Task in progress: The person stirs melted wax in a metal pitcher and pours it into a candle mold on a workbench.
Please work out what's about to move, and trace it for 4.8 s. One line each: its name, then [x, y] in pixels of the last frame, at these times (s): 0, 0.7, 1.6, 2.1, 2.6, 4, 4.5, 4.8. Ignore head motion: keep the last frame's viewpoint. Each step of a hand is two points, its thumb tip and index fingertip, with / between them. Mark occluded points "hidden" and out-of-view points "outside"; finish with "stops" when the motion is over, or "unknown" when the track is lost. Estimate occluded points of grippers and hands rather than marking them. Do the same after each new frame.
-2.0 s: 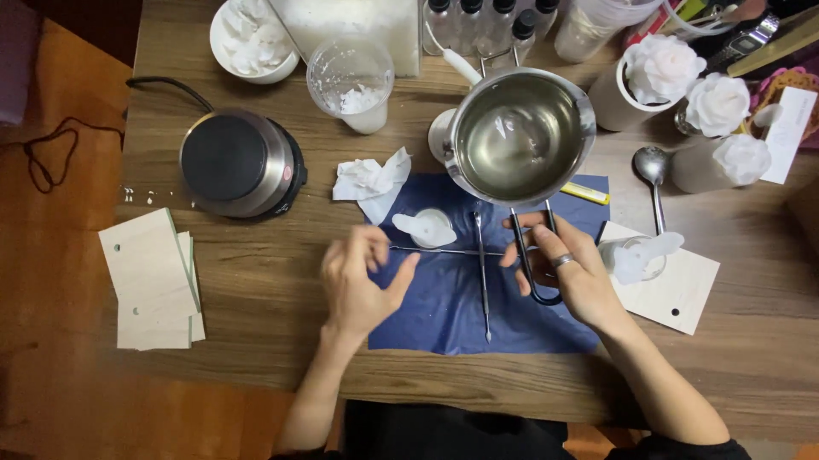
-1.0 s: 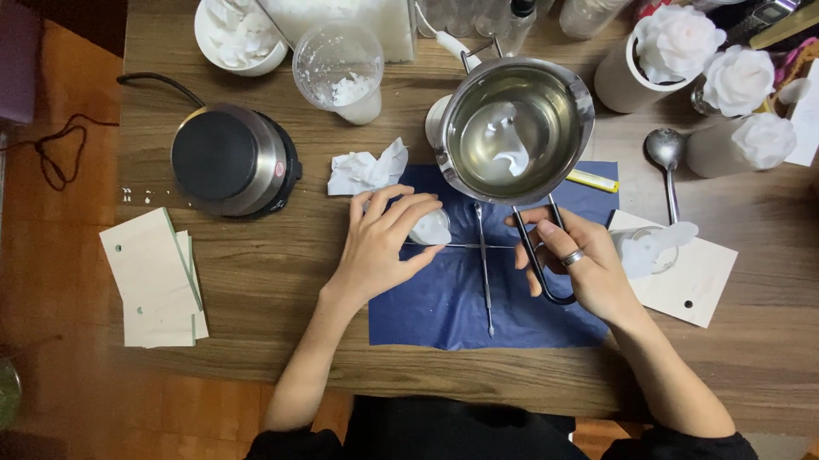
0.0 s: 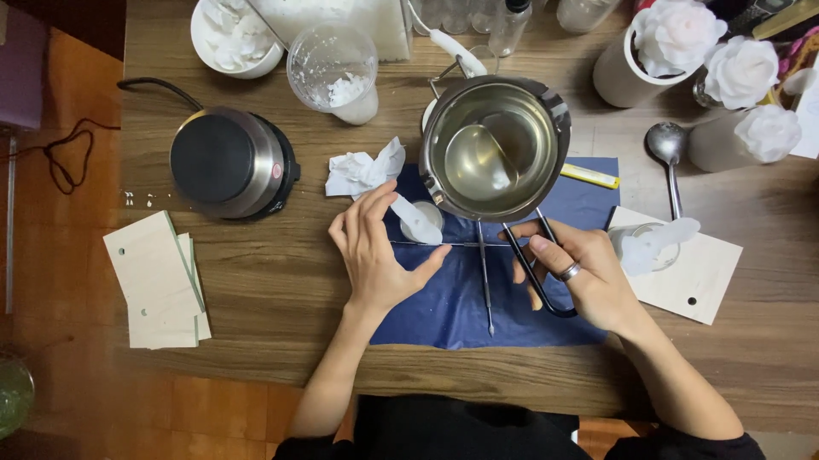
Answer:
steel wax pitcher with black handle: [494, 149] [487, 157] [477, 166] [475, 171] [474, 173] [470, 175] stops
left hand: [448, 245]/[400, 195] [446, 244]/[400, 191] [445, 247]/[396, 190] [445, 247]/[391, 187] stops
right hand: [534, 242]/[502, 240] [535, 244]/[505, 246] [524, 252]/[501, 257] [521, 255]/[503, 271] [520, 256]/[511, 282] [519, 259]/[524, 288] stops

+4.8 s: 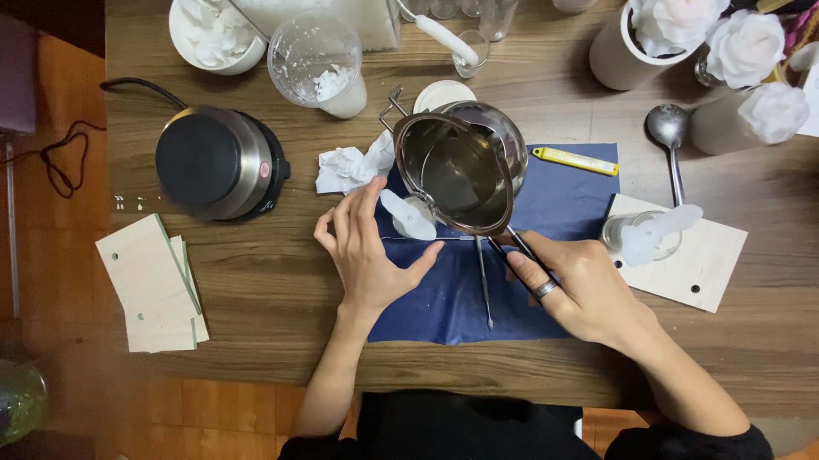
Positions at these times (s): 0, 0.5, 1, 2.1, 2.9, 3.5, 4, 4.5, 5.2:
left hand: [444, 243]/[377, 177] [429, 239]/[370, 175] [425, 239]/[370, 174] stops
right hand: [515, 249]/[522, 278] [516, 247]/[522, 277] [518, 249]/[513, 266] [515, 250]/[513, 270] [517, 249]/[514, 267] [517, 251]/[510, 263] stops

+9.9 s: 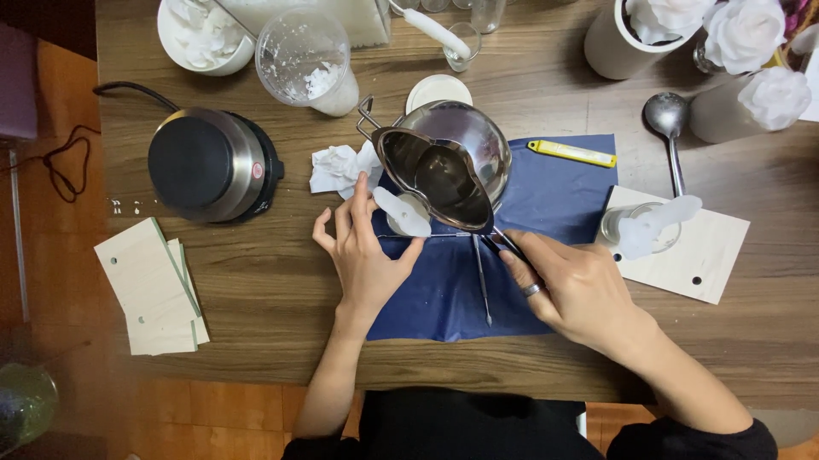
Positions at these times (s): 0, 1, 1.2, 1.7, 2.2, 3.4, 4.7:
steel wax pitcher with black handle: [442, 167] [445, 164] [446, 161] [463, 152] [541, 126] [602, 88] [682, 63]
small glass jar with oval wick holder: [406, 213] [407, 215] [408, 213] [407, 212] [404, 210] [400, 189] [448, 108]
left hand: [419, 233]/[359, 174] [421, 235]/[360, 176] [422, 237]/[360, 176] [430, 237]/[363, 180] [423, 233]/[355, 186] [426, 209]/[330, 166] [462, 133]/[357, 72]
right hand: [509, 255]/[503, 250] [514, 244]/[514, 248] [516, 241]/[517, 249] [530, 227]/[520, 243] [579, 203]/[565, 227] [669, 203]/[621, 191] [734, 182]/[676, 171]

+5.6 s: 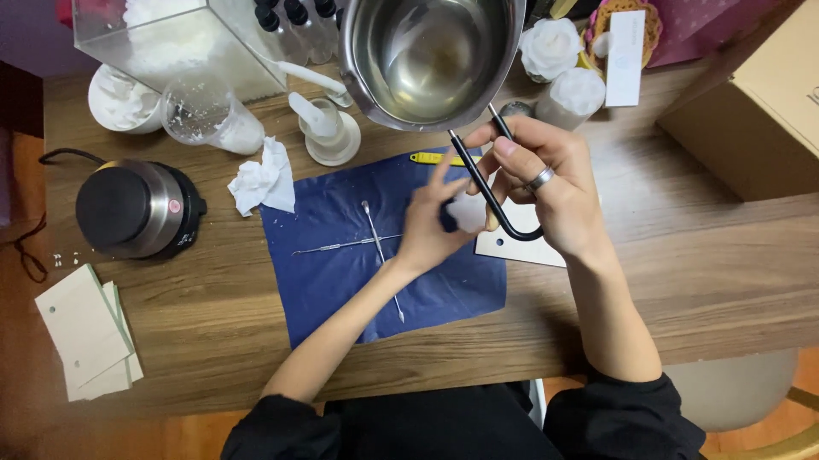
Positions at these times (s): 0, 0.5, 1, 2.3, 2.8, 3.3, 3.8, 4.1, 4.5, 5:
steel wax pitcher with black handle: [431, 54] [365, 97] [331, 150] [323, 168] [319, 172] stops
small glass jar with wavy wick holder: [471, 211] [312, 219] [304, 226] [312, 230] [311, 230] [311, 230] [301, 229] stops
left hand: [487, 230]/[482, 179] [344, 231]/[274, 196] [342, 238]/[271, 201] [326, 251]/[301, 219] [321, 252]/[300, 224] [322, 254]/[300, 222] [346, 262]/[267, 196] [349, 258]/[271, 195] stops
right hand: [501, 142]/[476, 141] [437, 183]/[418, 183] [398, 216]/[384, 221] [389, 215]/[397, 244] [385, 220]/[395, 249] [390, 223]/[402, 249] [389, 222]/[401, 250] [384, 224]/[396, 250] stops

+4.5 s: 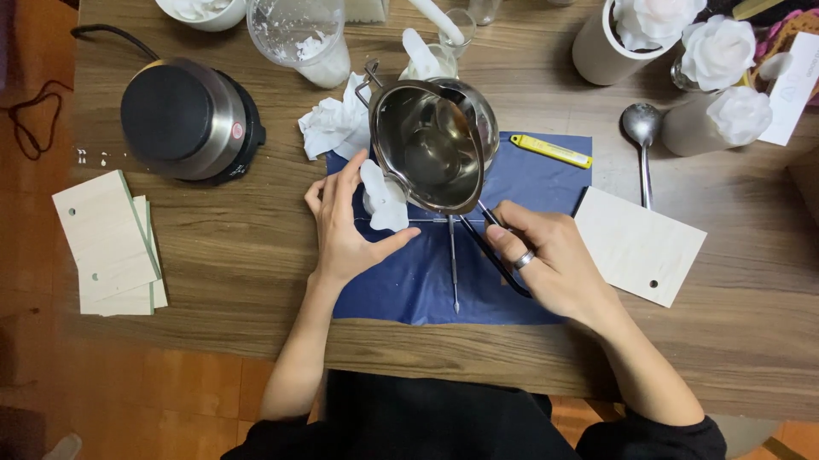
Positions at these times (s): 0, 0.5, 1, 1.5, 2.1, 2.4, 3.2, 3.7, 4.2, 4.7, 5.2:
steel wax pitcher with black handle: [433, 146] [430, 147] [427, 149] [426, 149] [423, 152] stops
right hand: [494, 225]/[495, 255] [493, 226]/[496, 253] [485, 235]/[488, 254] [484, 239]/[490, 256] [479, 242]/[484, 259] [477, 245]/[482, 259] [477, 247]/[481, 258] stops

